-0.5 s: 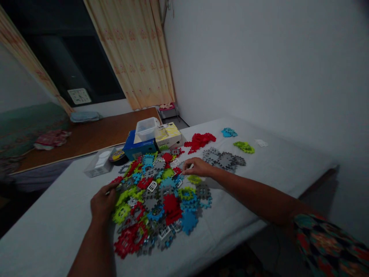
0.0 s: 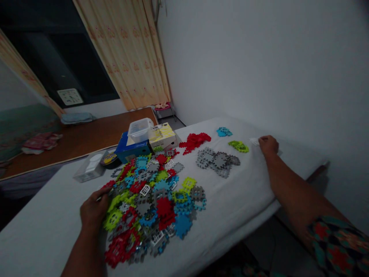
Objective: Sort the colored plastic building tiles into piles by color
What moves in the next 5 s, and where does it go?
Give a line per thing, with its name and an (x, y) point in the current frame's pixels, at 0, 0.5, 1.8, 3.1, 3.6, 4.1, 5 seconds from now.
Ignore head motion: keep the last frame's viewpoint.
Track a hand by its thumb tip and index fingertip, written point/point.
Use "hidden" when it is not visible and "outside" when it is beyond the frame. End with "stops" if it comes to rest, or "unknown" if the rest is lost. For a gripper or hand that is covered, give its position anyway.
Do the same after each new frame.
small white window tile: (218, 157) (256, 146) stops
lime green square tile: (188, 185) (188, 186) hidden (230, 150) stops
blue open frame tile: hidden hidden hidden (181, 198) (211, 131) (214, 132) (220, 134)

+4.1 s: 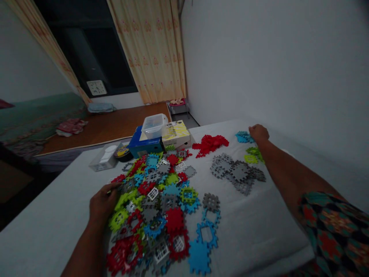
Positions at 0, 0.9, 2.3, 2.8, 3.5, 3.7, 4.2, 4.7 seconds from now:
heap of mixed colored tiles: (152, 209) (152, 209) (152, 209) (152, 209) (152, 209) (152, 210) (148, 193) (145, 192)
blue open frame tile: (237, 138) (246, 142) hidden hidden hidden hidden hidden hidden
blue square frame tile: (206, 234) (196, 229) (242, 135) (245, 141) hidden hidden hidden hidden
solid blue square tile: (199, 256) (199, 256) (199, 256) (200, 266) (193, 236) (187, 210) hidden hidden
solid red square tile: (175, 219) (175, 219) (175, 219) (175, 219) (174, 216) (175, 211) (176, 208) (163, 164)
left hand: (115, 189)/(120, 184) (118, 187)/(123, 182) (117, 189)/(121, 184) (118, 189)/(123, 183) (119, 186)/(126, 179) (135, 186)/(142, 180) (167, 258)/(176, 232) (152, 171)/(152, 170)

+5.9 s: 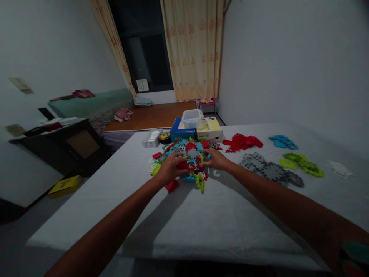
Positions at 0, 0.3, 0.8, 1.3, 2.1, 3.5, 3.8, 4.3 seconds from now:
gray square tile: hidden hidden (216, 178) (220, 171) hidden hidden hidden hidden
gray toothed tile: hidden hidden hidden hidden hidden (197, 151) (214, 146) (251, 153)
left hand: (186, 171)/(188, 160) (188, 149)/(188, 142) (166, 155)/(171, 154) (158, 154)/(162, 153) (154, 157)/(158, 154) (156, 158)/(160, 155) (156, 158)/(159, 155) (156, 157)/(156, 155)
right hand: (201, 164)/(201, 152) (203, 151)/(200, 144) (215, 166)/(212, 165) (220, 168)/(220, 166) (225, 161)/(222, 161) (197, 156)/(197, 151) (217, 147)/(216, 145) (247, 148)/(247, 150)

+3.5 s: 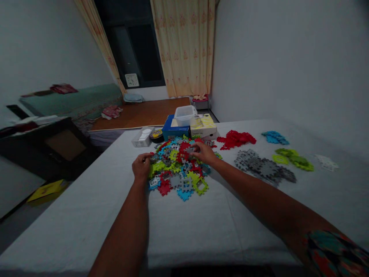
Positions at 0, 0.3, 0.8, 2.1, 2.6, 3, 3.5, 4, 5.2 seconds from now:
gray toothed tile: (191, 150) (208, 144) (245, 150) hidden hidden hidden hidden hidden hidden
solid blue toothed tile: (205, 154) (205, 154) (205, 154) (210, 150) (270, 128) (273, 131) (277, 134) hidden hidden
lime green ring tile: (216, 157) (216, 157) (216, 157) (216, 157) (216, 157) (216, 157) (216, 157) (218, 155) (299, 154)
right hand: (191, 155)/(191, 150) (212, 145)/(211, 144) (242, 145)/(242, 148) (213, 149)/(210, 149) (271, 129)/(272, 127) unknown

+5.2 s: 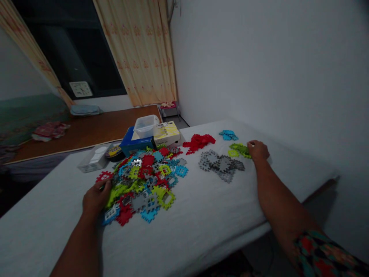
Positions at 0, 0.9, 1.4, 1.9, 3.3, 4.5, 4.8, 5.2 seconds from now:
lime green square tile: (234, 153) (237, 144) hidden hidden hidden hidden hidden hidden
blue open frame tile: hidden hidden hidden hidden (178, 164) (183, 163) (196, 139) (226, 132)
right hand: (247, 144)/(249, 143) (240, 143)/(238, 140) (254, 147)/(256, 142) (257, 143)/(256, 142) (175, 190)/(168, 177) (181, 167)/(181, 162) (198, 143)/(198, 137) (226, 132)/(229, 130)

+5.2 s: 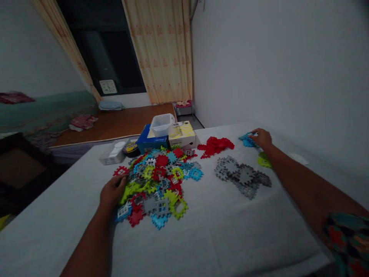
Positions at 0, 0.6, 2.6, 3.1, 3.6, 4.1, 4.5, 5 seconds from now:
blue toothed tile: (195, 174) (195, 174) (247, 137) (249, 139) hidden hidden hidden hidden
blue toothed frame tile: (188, 166) (188, 166) (188, 166) (189, 168) (197, 154) (248, 138) stops
right hand: (248, 137)/(252, 134) (203, 163)/(198, 159) (246, 131)/(243, 130) (190, 173)/(187, 165) (202, 157)/(201, 155) (249, 143)/(250, 141) (220, 143)/(220, 143) (191, 179)/(188, 172)

